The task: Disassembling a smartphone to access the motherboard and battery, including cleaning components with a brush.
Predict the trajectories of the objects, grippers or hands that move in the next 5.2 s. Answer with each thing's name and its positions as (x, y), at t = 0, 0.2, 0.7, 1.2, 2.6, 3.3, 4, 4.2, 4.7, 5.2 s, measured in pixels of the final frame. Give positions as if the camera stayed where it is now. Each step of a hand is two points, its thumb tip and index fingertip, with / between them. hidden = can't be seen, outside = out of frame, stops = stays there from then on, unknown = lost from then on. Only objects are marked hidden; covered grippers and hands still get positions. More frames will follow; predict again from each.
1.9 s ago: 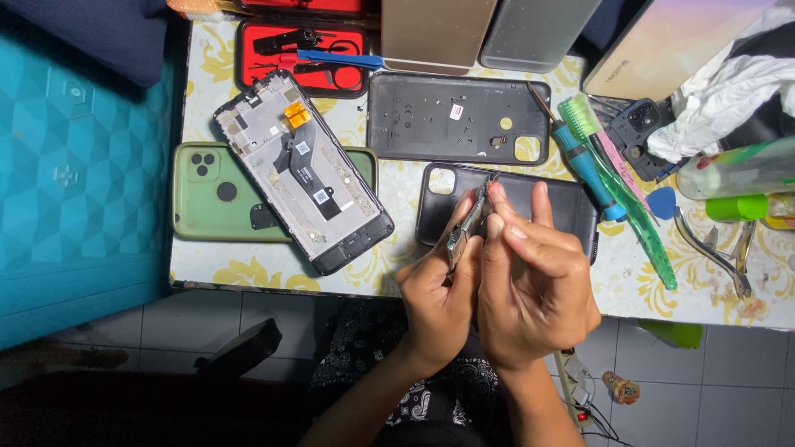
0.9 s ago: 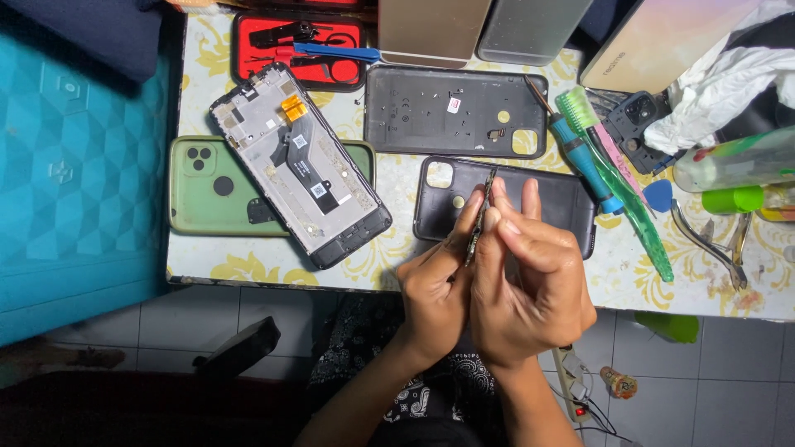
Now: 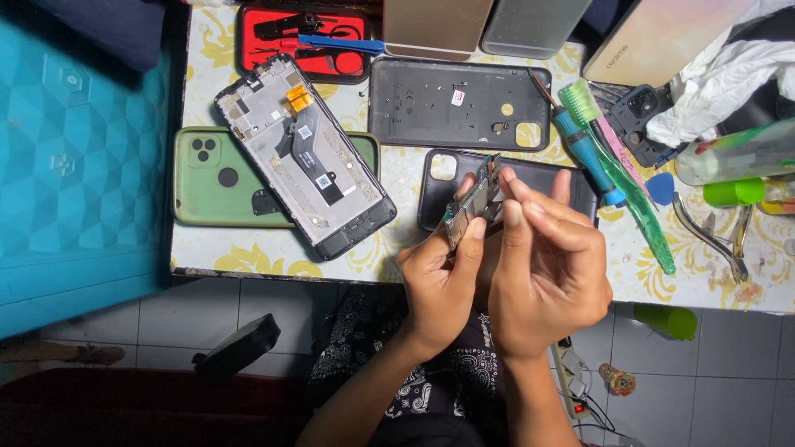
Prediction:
black tweezers: hidden hidden (519, 282) (491, 285) (537, 238) (512, 254) (521, 252) (520, 252) (524, 247) (618, 215)
left hand: (481, 233)/(473, 196) (478, 232)/(470, 193) (480, 236)/(483, 228) (471, 235)/(478, 217) (484, 226)/(493, 214) (486, 231)/(490, 210) (490, 235)/(490, 210) (488, 235)/(491, 213) (486, 233)/(493, 217) (470, 220)/(489, 215)
right hand: (513, 205)/(527, 219) (494, 215)/(511, 221) (494, 238)/(524, 258) (450, 241)/(476, 258) (506, 216)/(546, 233) (469, 221)/(502, 241) (477, 214)/(516, 236) (479, 211)/(515, 236) (478, 211)/(519, 230) (601, 209)/(660, 223)

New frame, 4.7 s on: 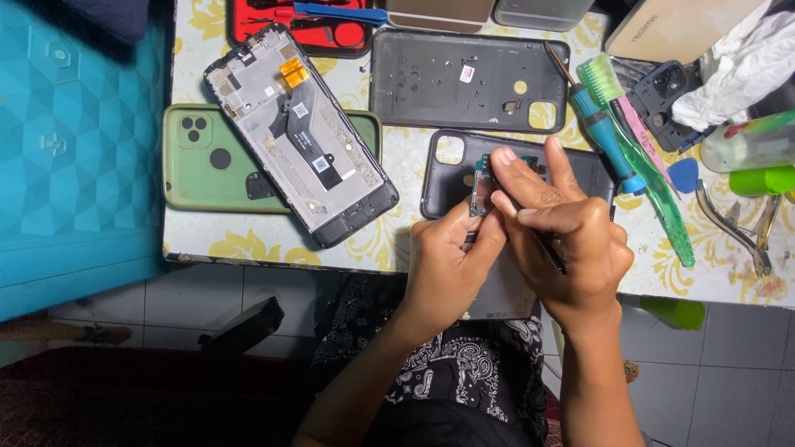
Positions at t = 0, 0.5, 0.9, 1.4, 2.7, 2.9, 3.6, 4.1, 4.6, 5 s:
phone motherboard with attached battery: (486, 190) (494, 182) (489, 175) (475, 175) (473, 174) (472, 182) (477, 194) stops
black tweezers: (542, 238) (648, 206) (620, 224) (591, 243) (654, 217) (604, 207) hidden hidden (506, 240) (514, 239)
left hand: (498, 221)/(506, 204) (482, 207)/(502, 202) (477, 204)/(492, 194) (459, 205)/(479, 191) (487, 197)/(487, 189) (489, 203)/(488, 193) (494, 211)/(489, 211) (489, 211)/(488, 196) (491, 213)/(487, 224) (494, 211)/(491, 201)
right hand: (492, 198)/(538, 220) (629, 198)/(696, 215) (577, 207)/(584, 196) (530, 212)/(537, 212) (607, 198)/(612, 183) (553, 194)/(591, 191) (503, 197)/(530, 216) (490, 198)/(510, 220) stops

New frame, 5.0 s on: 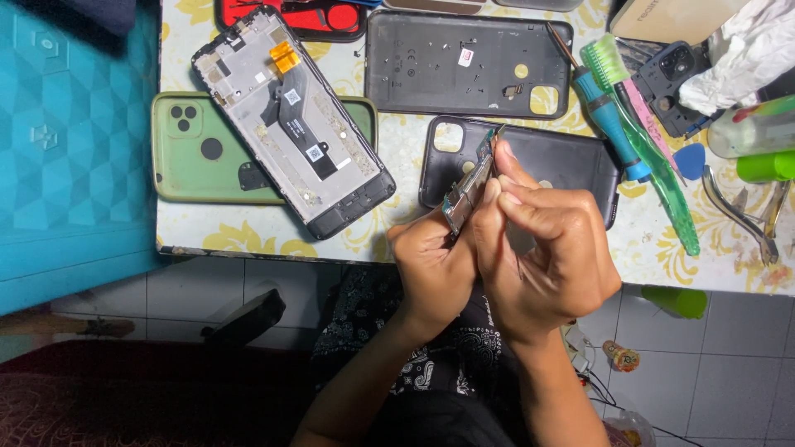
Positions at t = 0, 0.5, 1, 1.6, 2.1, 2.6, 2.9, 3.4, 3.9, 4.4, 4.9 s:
phone motherboard with attached battery: (471, 189) (474, 189) (480, 187) (474, 193) (475, 191) (482, 188) (479, 190) (478, 191) (474, 175) (496, 187) (501, 207)
black tweezers: (512, 232) (522, 231) hidden hidden (525, 226) (515, 232) (536, 228) (573, 221) (613, 213) (671, 209) hidden
left hand: (492, 204)/(489, 193) (491, 202)/(487, 181) (497, 203)/(492, 183) (496, 211)/(487, 190) (496, 205)/(491, 186) (500, 208)/(492, 179) (502, 207)/(491, 175) (494, 201)/(492, 182) (485, 197)/(492, 196) (498, 219)/(512, 215) (502, 239)/(514, 233)
right hand: (489, 187)/(507, 212) (500, 187)/(522, 210) (497, 182)/(515, 208) (498, 176)/(514, 205) (499, 176)/(521, 205) (497, 178)/(514, 207) (498, 173)/(515, 205) (508, 170)/(525, 202) (589, 182)/(619, 200) (646, 187)/(685, 194) (597, 187)/(586, 159)

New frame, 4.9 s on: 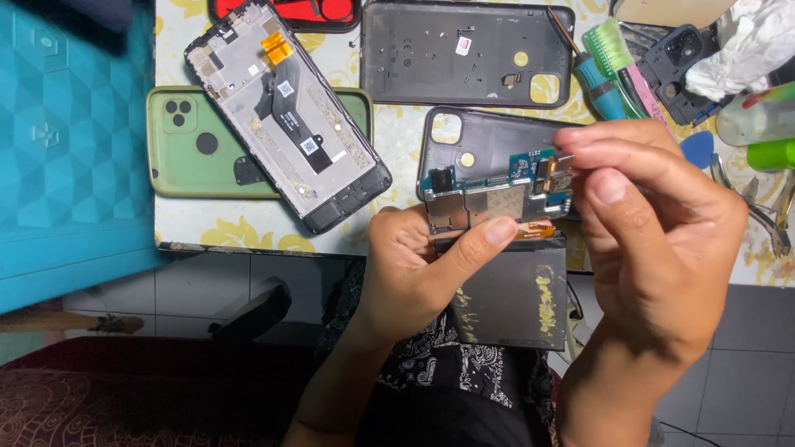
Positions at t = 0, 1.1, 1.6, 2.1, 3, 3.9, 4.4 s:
phone motherboard with attached battery: (497, 202) (514, 218) (494, 209) (409, 159) (463, 170) (515, 176) (512, 163)
left hand: (498, 236)/(511, 230) (512, 258)/(522, 248) (492, 244)/(503, 237) (423, 193)/(428, 174) (465, 194)/(489, 170) (493, 219)/(517, 150) (527, 195)/(515, 164)
right hand: (599, 179)/(587, 150) (588, 186)/(574, 174) (583, 173)/(568, 152) (683, 148)/(673, 126) (510, 212)/(513, 163) (571, 190)/(563, 177) (568, 190)/(561, 183)

